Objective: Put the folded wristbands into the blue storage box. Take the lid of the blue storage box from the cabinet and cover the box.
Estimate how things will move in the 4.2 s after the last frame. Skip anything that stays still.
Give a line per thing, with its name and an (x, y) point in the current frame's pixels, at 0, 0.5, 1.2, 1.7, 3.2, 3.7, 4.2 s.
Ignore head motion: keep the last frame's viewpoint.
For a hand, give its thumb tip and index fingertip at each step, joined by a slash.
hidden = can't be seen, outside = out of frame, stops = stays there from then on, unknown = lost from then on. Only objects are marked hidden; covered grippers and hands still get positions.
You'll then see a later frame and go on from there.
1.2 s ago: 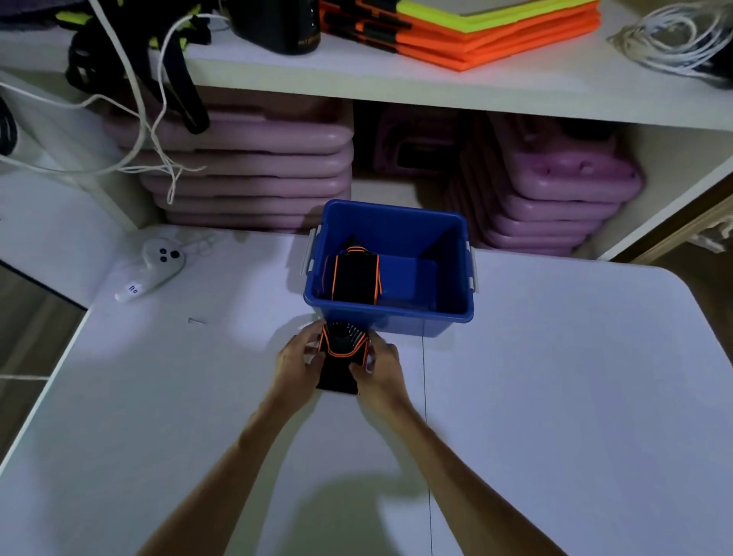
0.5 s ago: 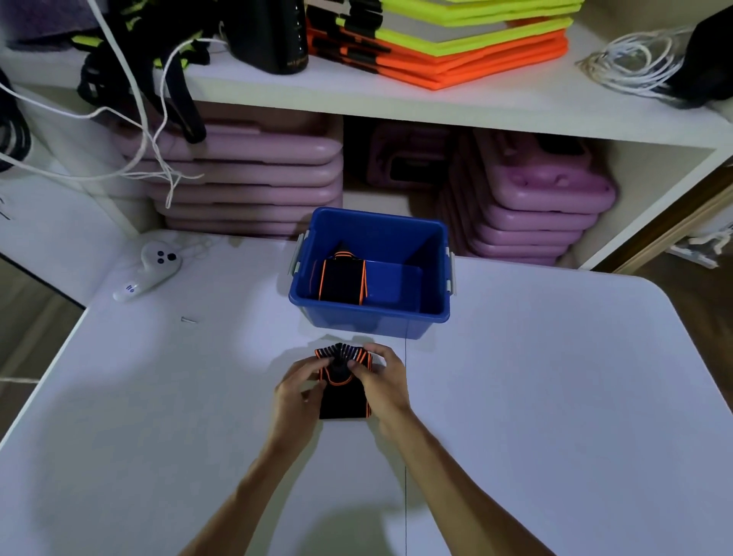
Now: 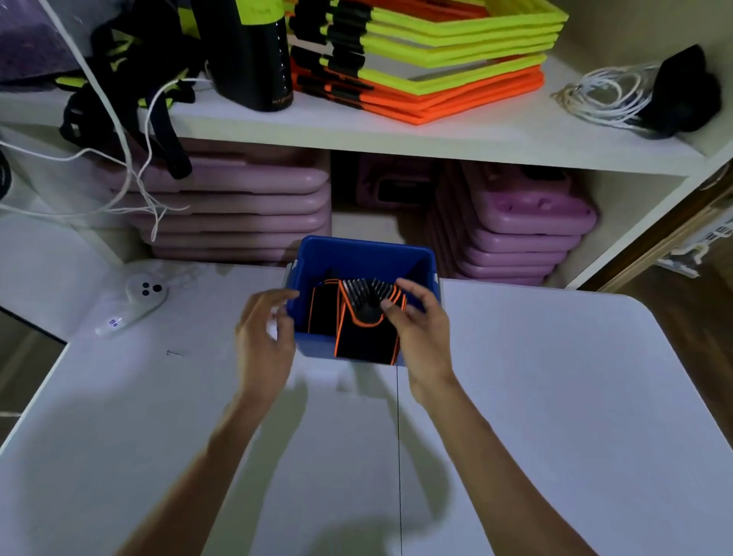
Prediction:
black folded wristband with orange trim: (369, 322) (373, 311) (378, 308) (389, 311) stops
left hand: (278, 315)/(293, 295) (300, 298)/(311, 277) (325, 284)/(320, 260) (320, 292)/(305, 269) unknown
right hand: (384, 306)/(394, 284) (390, 301)/(389, 293) (389, 275)/(393, 260) (431, 312)/(434, 296) unknown

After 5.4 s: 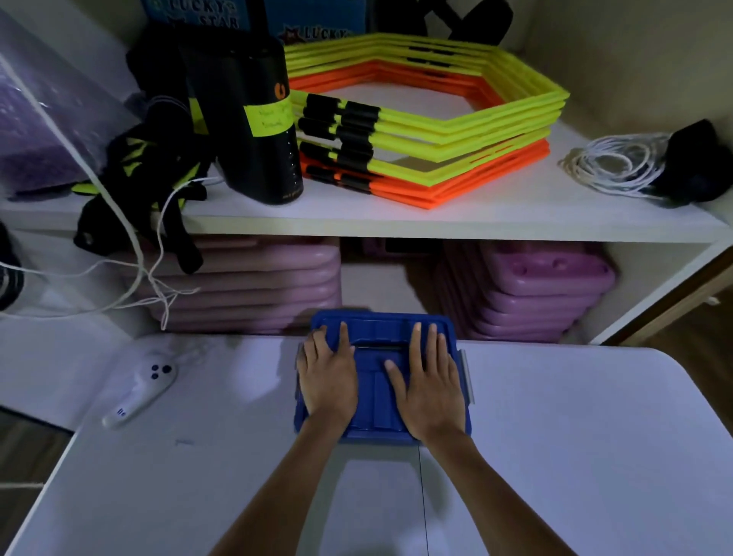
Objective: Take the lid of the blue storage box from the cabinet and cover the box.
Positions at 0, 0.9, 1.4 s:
left hand: (351, 347)/(337, 324) (342, 353)/(311, 329) (358, 363)/(330, 329)
right hand: (390, 363)/(422, 325) (392, 366)/(411, 329) (423, 359)/(460, 355)

